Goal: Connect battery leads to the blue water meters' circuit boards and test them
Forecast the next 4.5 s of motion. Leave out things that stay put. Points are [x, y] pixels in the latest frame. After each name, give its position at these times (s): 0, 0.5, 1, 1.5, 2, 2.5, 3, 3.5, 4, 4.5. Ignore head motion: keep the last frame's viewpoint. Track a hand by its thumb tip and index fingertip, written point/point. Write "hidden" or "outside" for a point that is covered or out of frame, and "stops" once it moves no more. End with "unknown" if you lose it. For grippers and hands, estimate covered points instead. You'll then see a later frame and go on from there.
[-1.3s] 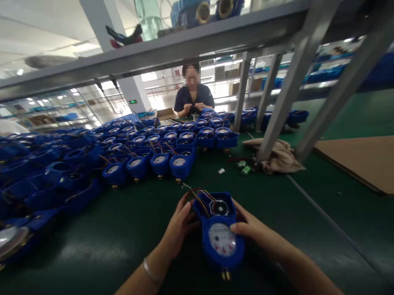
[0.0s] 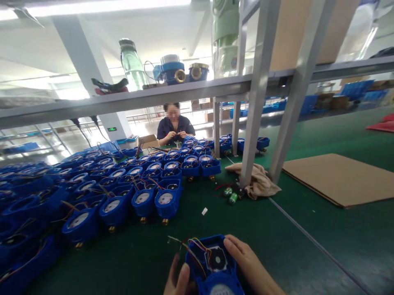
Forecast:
blue water meter: [214, 270] [213, 270] outside outside outside stops
green LCD circuit board: [177, 240] [176, 239] [175, 244] [183, 232] [202, 237] [213, 246] [214, 250] [214, 253] [215, 249] [216, 243]
right hand: [222, 237]/[220, 252] [220, 234]/[218, 250] [217, 236]/[217, 251] [224, 236]/[214, 247] [241, 261]/[236, 232] [242, 270]/[238, 268] [240, 272]/[235, 270] [239, 277]/[234, 273] [241, 271]/[239, 262] [239, 265]/[238, 263]

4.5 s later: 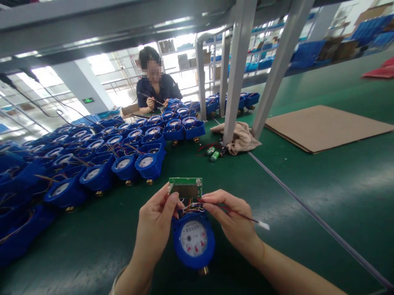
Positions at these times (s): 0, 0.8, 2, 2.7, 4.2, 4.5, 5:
green LCD circuit board: [185, 190] [185, 199] [185, 184] hidden hidden hidden hidden
black tester module with red leads: [222, 150] [222, 150] [220, 140] [168, 149] [133, 143] [158, 149] [162, 147]
green battery with lead: [214, 157] [214, 157] [205, 149] [194, 146] [204, 147] [199, 166] [192, 161]
green battery with lead: [211, 151] [211, 151] [209, 142] [203, 137] stops
left hand: [178, 190]/[181, 193] [177, 201]/[169, 193] [164, 155]/[167, 162] [167, 141]/[166, 144] [126, 142]/[139, 135] [153, 145]/[157, 139] [163, 138]/[165, 140]
right hand: [204, 203]/[203, 202] [201, 204]/[202, 208] [218, 140]/[214, 138] [205, 140]/[202, 136] [196, 136]/[198, 145] [192, 161]/[195, 165] [185, 154]/[183, 144]

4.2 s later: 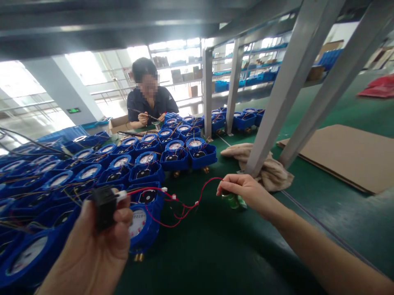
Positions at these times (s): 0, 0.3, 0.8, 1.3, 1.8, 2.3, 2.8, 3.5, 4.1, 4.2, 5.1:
black tester module with red leads: [105, 206] [153, 203] [173, 214] [221, 261] [220, 262] [214, 244] [209, 228] [206, 226] [204, 225] [204, 225] [202, 221]
green battery with lead: [233, 202] [226, 235] [221, 238] [219, 221] stops
green battery with lead: [243, 202] [243, 202] [243, 202] [243, 202] [243, 202] [240, 201] [235, 199] [234, 203] [228, 219] [228, 215] hidden
left hand: [91, 208]/[118, 195] [144, 203]/[153, 195] [167, 207]/[169, 205] [222, 290]/[217, 254] outside/[236, 270] [226, 264]/[224, 245] [213, 227]/[215, 222] [208, 226]/[209, 220] [216, 239]/[199, 212] [215, 238]/[199, 214] [211, 228]/[197, 209]
right hand: [218, 182]/[220, 194] [215, 227]/[219, 232] [207, 225]/[196, 194] [224, 185]/[218, 183] [229, 181]/[223, 185] [240, 182]/[239, 182] [226, 185]/[229, 187] [233, 179]/[222, 179] [227, 214]/[216, 200] [227, 210]/[215, 193] [218, 210]/[216, 211]

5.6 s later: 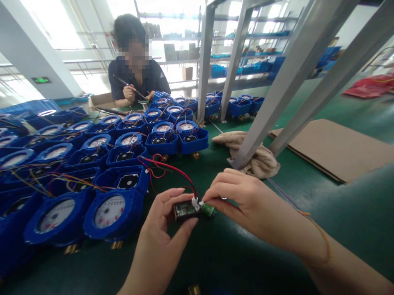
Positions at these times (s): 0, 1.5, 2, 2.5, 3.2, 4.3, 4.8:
black tester module with red leads: [187, 210] [192, 218] [180, 205] [188, 220] [190, 219] [212, 230] [215, 227]
green battery with lead: hidden hidden [219, 195] [212, 194] [206, 188] [219, 178] [219, 178]
left hand: [192, 215]/[181, 193] [195, 224]/[195, 205] [189, 202]/[181, 199] [198, 215]/[192, 222] [193, 219]/[193, 214] [176, 235]/[182, 235] [181, 222]/[175, 224]
right hand: [207, 200]/[205, 206] [207, 205]/[211, 217] [222, 182]/[221, 170] [215, 202]/[214, 187] [215, 205]/[213, 200] [213, 212]/[210, 210] [211, 208]/[210, 202]

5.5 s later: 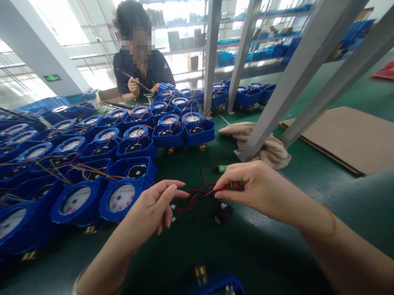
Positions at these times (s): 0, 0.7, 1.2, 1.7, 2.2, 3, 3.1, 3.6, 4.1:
black tester module with red leads: [223, 214] [226, 211] [220, 210] [225, 205] [232, 202] [239, 199] [239, 198] [245, 198] [238, 206]
left hand: [180, 185]/[184, 187] [173, 189]/[178, 179] [181, 192]/[188, 184] [163, 198]/[169, 186] [200, 209]/[203, 200] [206, 215]/[196, 201] [198, 202]/[198, 195] [189, 194]/[178, 172] [165, 227]/[166, 213]
right hand: [216, 195]/[216, 194] [270, 243]/[255, 254] [229, 240]/[224, 240] [217, 173]/[217, 171] [199, 200]/[198, 196] [256, 127]/[253, 130] [260, 124]/[257, 129] [255, 179]/[256, 179] [228, 175]/[231, 176]

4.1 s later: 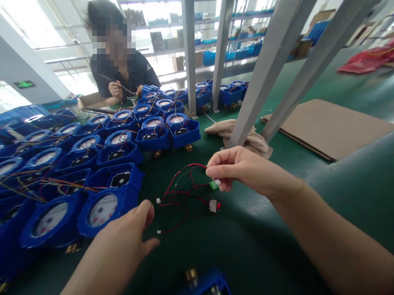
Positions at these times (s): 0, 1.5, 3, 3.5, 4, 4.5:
black tester module with red leads: [215, 206] [207, 212] [203, 216] [209, 217] [211, 213] [215, 205]
left hand: [152, 235]/[152, 220] [197, 210]/[201, 214] [196, 241]/[195, 226] [138, 232]/[151, 227] [157, 238]/[161, 249] [149, 246]/[142, 258]
right hand: [204, 176]/[209, 175] [182, 203]/[187, 192] [188, 211]/[190, 201] [203, 233]/[196, 236] [210, 228]/[203, 230] [216, 195]/[209, 191]

